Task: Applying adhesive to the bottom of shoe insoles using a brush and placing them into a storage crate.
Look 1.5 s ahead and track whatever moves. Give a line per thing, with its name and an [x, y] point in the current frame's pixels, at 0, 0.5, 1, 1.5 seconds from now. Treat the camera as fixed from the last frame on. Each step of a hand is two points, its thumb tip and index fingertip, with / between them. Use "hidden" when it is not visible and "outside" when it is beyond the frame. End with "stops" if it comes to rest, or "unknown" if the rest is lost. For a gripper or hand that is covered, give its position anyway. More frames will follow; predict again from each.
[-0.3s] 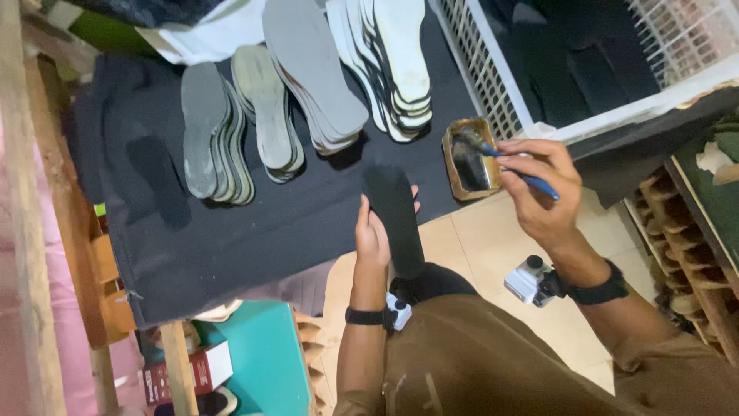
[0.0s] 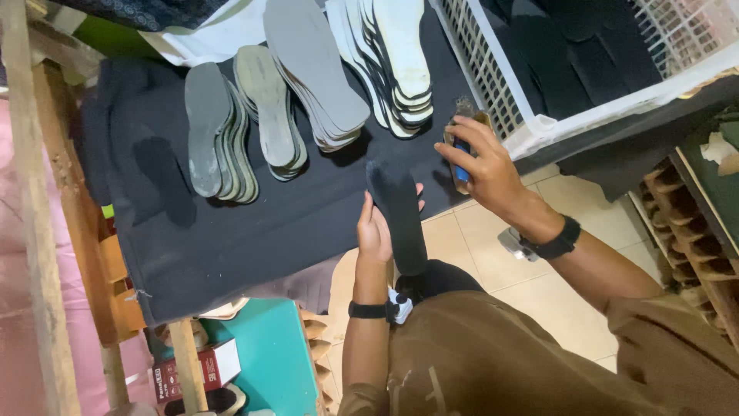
black shoe insole: [400, 217] [398, 219] [404, 235] [454, 255]
left hand: [365, 190]/[398, 175] [360, 191]/[395, 176] [366, 197]/[405, 183] [417, 231]/[463, 211]
right hand: [457, 171]/[438, 148] [433, 213]/[434, 164] [437, 200]/[439, 156] [475, 209]/[468, 195]

